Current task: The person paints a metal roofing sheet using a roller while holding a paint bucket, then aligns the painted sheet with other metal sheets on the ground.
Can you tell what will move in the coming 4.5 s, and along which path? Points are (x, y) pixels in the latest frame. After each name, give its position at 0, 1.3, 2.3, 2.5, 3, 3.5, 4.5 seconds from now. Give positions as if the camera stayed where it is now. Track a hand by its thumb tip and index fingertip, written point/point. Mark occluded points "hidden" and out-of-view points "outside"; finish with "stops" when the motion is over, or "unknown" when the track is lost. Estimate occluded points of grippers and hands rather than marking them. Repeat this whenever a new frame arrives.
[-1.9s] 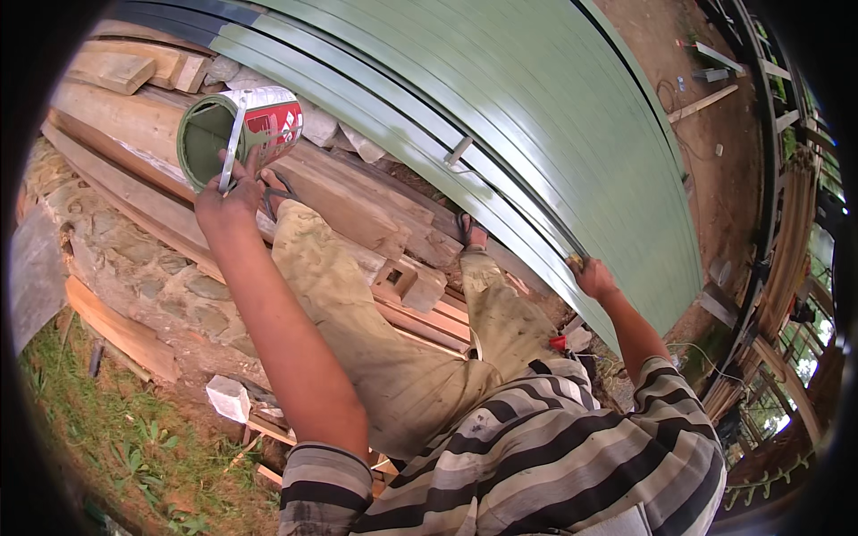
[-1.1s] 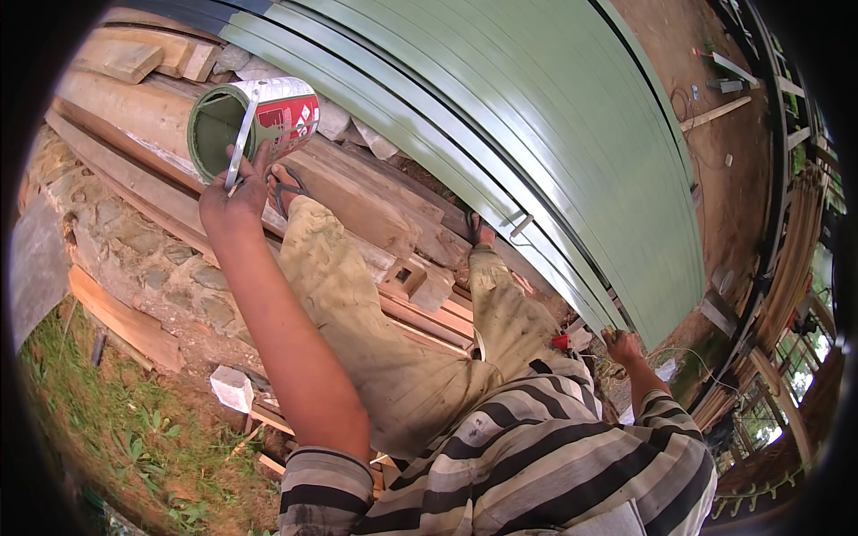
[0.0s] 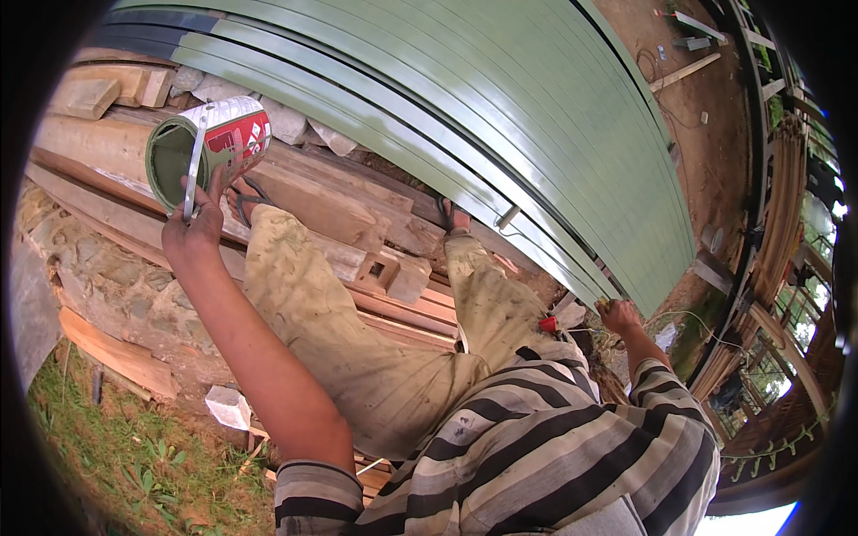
red and white paint can: (205, 151) (218, 151) (127, 188) (113, 197) (100, 215) (103, 208) (173, 248)
long-handled paint roller: (555, 263) (506, 227) (361, 107) (309, 83) (200, 57) (265, 58) (539, 233)
left hand: (185, 193)/(209, 177) (202, 192)/(224, 177) (138, 211)/(150, 201) (124, 217)/(135, 203) (111, 228)/(122, 211) (117, 223)/(127, 205) (188, 285)/(189, 263)
right hand: (598, 303)/(612, 309) (558, 276)/(572, 280) (417, 144)/(450, 153) (355, 107)/(392, 120) (225, 59)/(247, 64) (303, 76)/(331, 85) (583, 274)/(596, 277)

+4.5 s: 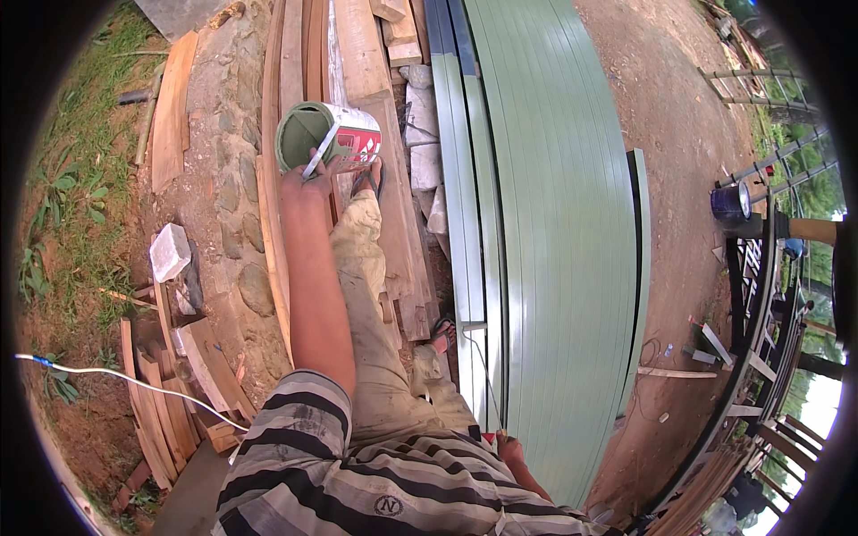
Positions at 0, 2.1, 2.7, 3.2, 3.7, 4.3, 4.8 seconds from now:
red and white paint can: (327, 139) (245, 362) (193, 340) (175, 259) (165, 134) (222, 9) (245, 23)
long-handled paint roller: (488, 385) (312, 157) (188, 189) (287, 25) outside hidden hidden
left hand: (308, 164)/(314, 158) (247, 391)/(249, 384) (194, 374)/(192, 357) (166, 298)/(169, 281) (144, 165)/(153, 155) (192, 36)/(202, 26) (210, 46)/(226, 37)
right hand: (498, 431)/(503, 444) (329, 234)/(349, 245) (207, 265)/(237, 265) (270, 139)/(300, 145) outside unknown

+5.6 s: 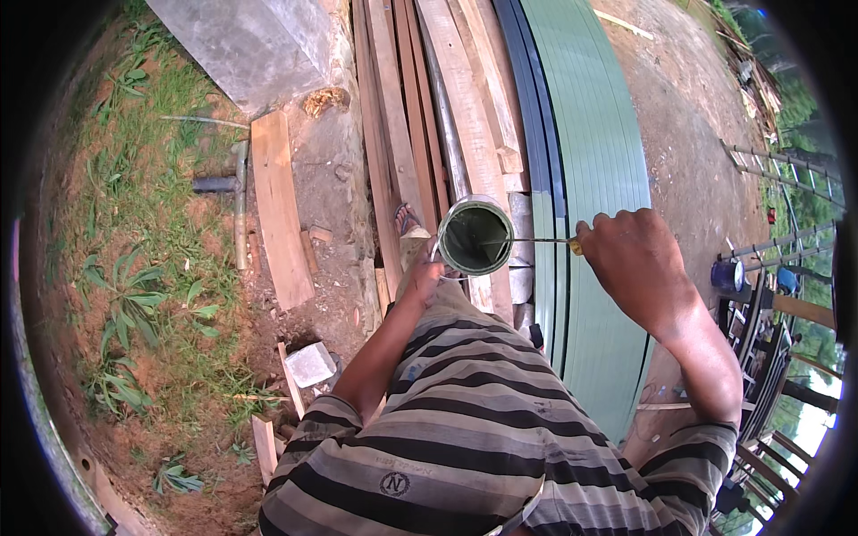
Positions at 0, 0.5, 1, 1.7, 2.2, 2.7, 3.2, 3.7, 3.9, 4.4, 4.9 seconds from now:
red and white paint can: (476, 236) (467, 249) (453, 247) (465, 243) (457, 245) (454, 245) (450, 239) (416, 197) (398, 179) (373, 159) (367, 146)
long-handled paint roller: (534, 241) (524, 250) (486, 241) (497, 235) (493, 239) (502, 244) (519, 252) (516, 199) (493, 162) (417, 64) (387, 27)
left hand: (442, 269)/(442, 236) (440, 277)/(438, 245) (428, 283)/(428, 251) (439, 269)/(440, 243) (433, 273)/(435, 244) (431, 275)/(432, 244) (424, 269)/(423, 239) (386, 227)/(386, 201) (362, 209)/(361, 186) (335, 182)/(342, 162) (333, 170)/(340, 149)
right hand: (612, 249)/(612, 255) (594, 253)/(585, 247) (503, 236)/(517, 199) (516, 223)/(534, 189) (511, 237)/(529, 209) (534, 234)/(559, 212) (556, 279)/(583, 255) (529, 265)/(547, 234) (502, 229)/(507, 187) (421, 112)/(415, 67) (383, 67)/(384, 28)

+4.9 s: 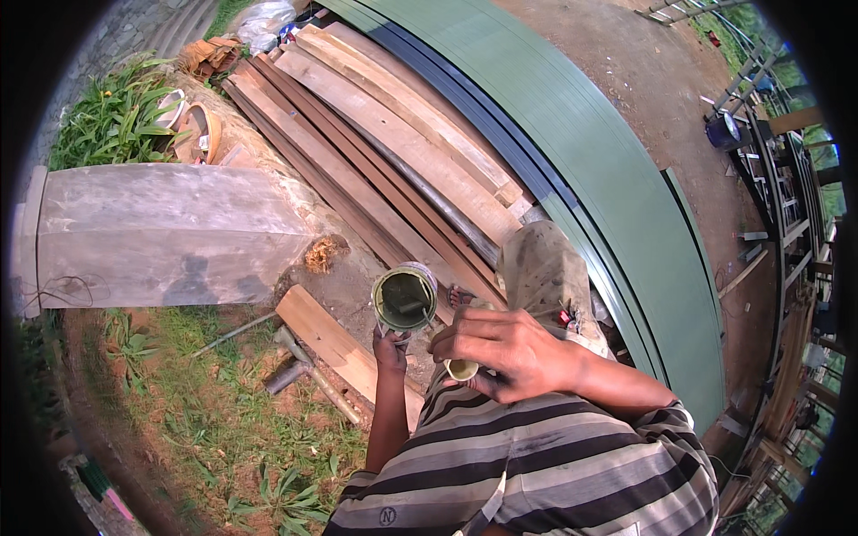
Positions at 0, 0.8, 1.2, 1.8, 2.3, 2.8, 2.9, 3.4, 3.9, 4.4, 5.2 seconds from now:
red and white paint can: (405, 297) (403, 273) (413, 274) (397, 282) (395, 278) (421, 272) (424, 269) (414, 293) (415, 299) (474, 239) (543, 177)
long-handled paint roller: (434, 331) (430, 285) (436, 295) (485, 285) (489, 294) (507, 301) (510, 302) (479, 305) (479, 276) (565, 198) (649, 176)
left hand: (397, 338)/(385, 313) (393, 311)/(383, 286) (401, 310)/(395, 286) (398, 315)/(385, 295) (389, 309)/(379, 291) (409, 302)/(398, 281) (409, 300)/(402, 277) (406, 331)/(392, 309) (411, 336)/(392, 322) (479, 268)/(455, 256) (531, 194)/(526, 185)
right hand: (470, 379)/(448, 356) (458, 335)/(445, 300) (465, 335)/(454, 297) (579, 295)/(578, 274) (576, 318)/(562, 298) (584, 344)/(575, 321) (586, 345)/(577, 323) (553, 333)/(541, 309) (547, 272)/(529, 259) (618, 200)/(605, 193) (698, 206)/(693, 192)

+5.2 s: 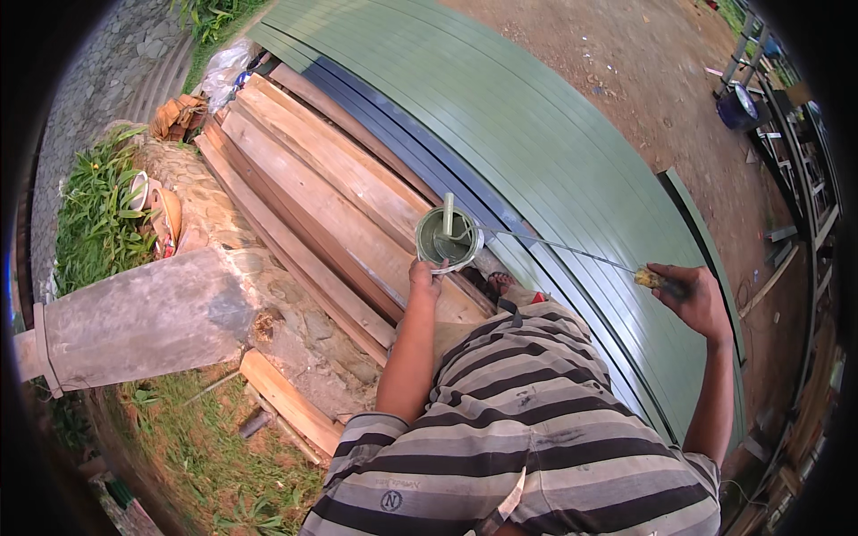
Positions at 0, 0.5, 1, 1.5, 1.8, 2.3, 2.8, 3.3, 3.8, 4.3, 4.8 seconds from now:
red and white paint can: (449, 239) (376, 258) (324, 197) (337, 143) (317, 147) (295, 178) (324, 155) (345, 151) (342, 150) (325, 156) (322, 151)
long-handled paint roller: (560, 247) (546, 251) (558, 258) (477, 185) (430, 142) (421, 134) (507, 207) (584, 300) (533, 270) (518, 255) (526, 266)
left hand: (430, 265)/(428, 251) (367, 292)/(372, 289) (302, 242)/(309, 235) (318, 169)/(331, 169) (315, 166)/(325, 166) (295, 192)/(303, 194) (319, 172)/(329, 173) (335, 169)/(346, 169) (335, 165)/(347, 170) (321, 172)/(329, 174) (319, 167)/(328, 170)
right hand: (657, 292)/(650, 265) (590, 289)/(587, 273) (587, 293)/(585, 279) (509, 212)/(507, 201) (460, 158)/(461, 152) (450, 149)/(452, 141) (545, 237)/(544, 224) (614, 328)/(613, 314) (574, 308)/(573, 292) (557, 288)/(556, 274) (563, 302)/(563, 287)

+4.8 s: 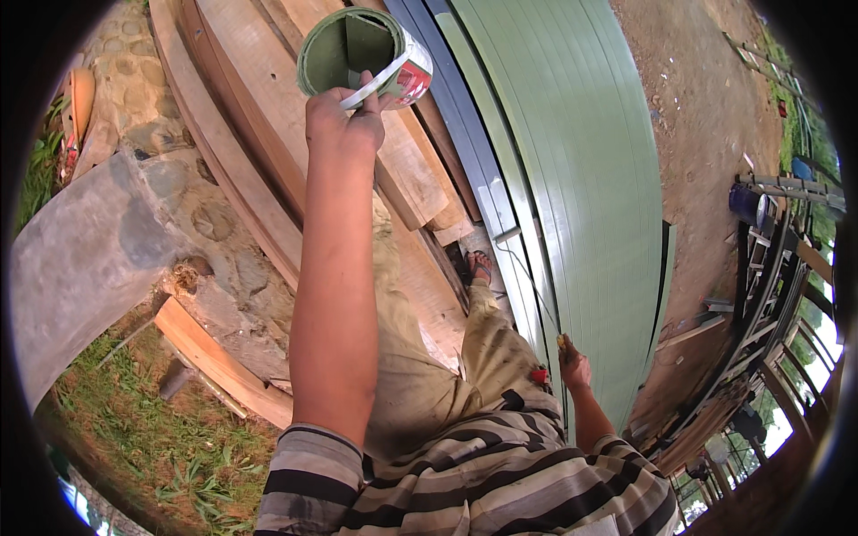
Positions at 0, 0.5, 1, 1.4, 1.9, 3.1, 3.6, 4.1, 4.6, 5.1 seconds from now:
red and white paint can: (362, 60) (371, 64) (319, 52) (289, 61) (316, 63) (396, 60) (334, 50) (298, 58) (339, 64) (388, 69)
long-handled paint roller: (536, 292) (527, 254) (487, 136) (445, 40) (478, 119) (522, 236) (480, 118) (421, 30) (484, 156) (521, 274)
left hand: (351, 95)/(355, 95) (355, 97)/(362, 97) (318, 84)/(327, 86) (298, 90)/(302, 85) (318, 96)/(329, 96) (385, 89)/(390, 90) (337, 80)/(340, 76) (309, 88)/(312, 85) (341, 96)/(348, 92) (380, 96)/(388, 98)
right hand: (561, 352)/(565, 334) (554, 318)/(558, 300) (523, 189)/(526, 174) (479, 74)/(481, 63) (509, 171)/(512, 154) (548, 298)/(551, 279) (514, 172)/(516, 156) (450, 57)/(452, 43) (513, 218)/(513, 197) (539, 337)/(542, 317)

